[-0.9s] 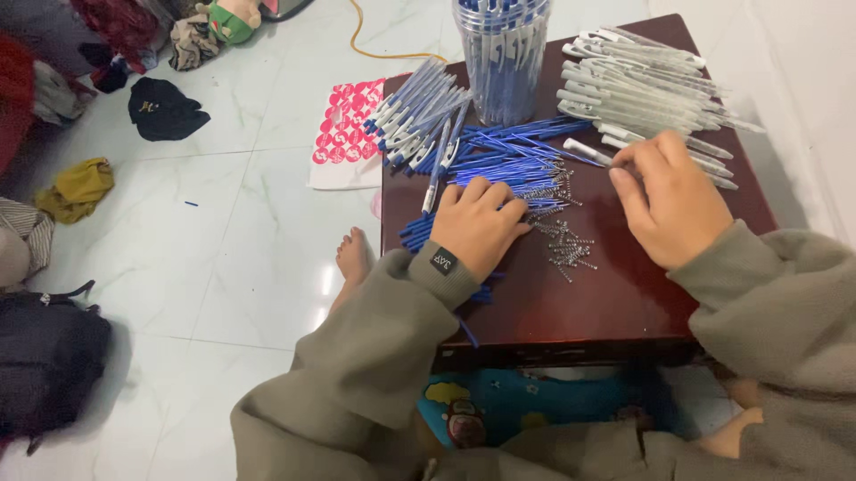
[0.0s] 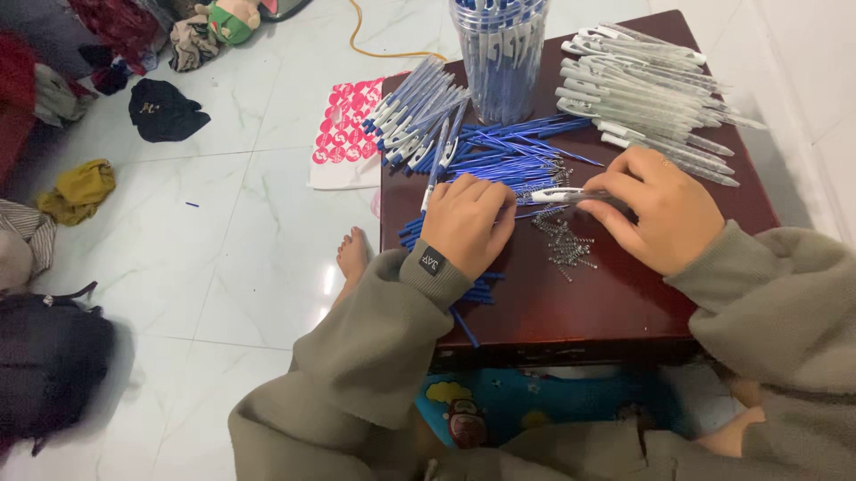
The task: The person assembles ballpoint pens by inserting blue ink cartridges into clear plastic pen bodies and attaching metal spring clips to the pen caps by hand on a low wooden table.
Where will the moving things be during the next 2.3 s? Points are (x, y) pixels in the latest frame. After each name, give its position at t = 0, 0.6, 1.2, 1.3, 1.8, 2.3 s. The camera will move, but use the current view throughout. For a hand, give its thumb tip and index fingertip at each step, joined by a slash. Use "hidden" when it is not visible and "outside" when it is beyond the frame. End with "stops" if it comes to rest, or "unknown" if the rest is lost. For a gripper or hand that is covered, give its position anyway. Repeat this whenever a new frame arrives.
clear pen barrel with white clip: (572, 196) (572, 198) (611, 156) (630, 153) (629, 162) (600, 187)
blue ink cartridge with spring: hidden (527, 215) (519, 214) (519, 214) (516, 204) (519, 190)
left hand: (510, 202)/(506, 209) (511, 205)/(506, 209) (503, 223)/(485, 211) (496, 218)/(487, 216) (481, 190)/(481, 198) (468, 177)/(483, 204)
right hand: (585, 201)/(588, 190) (583, 204)/(586, 191) (630, 162)/(617, 170) (637, 154)/(624, 185) (632, 161)/(617, 115) (596, 194)/(572, 175)

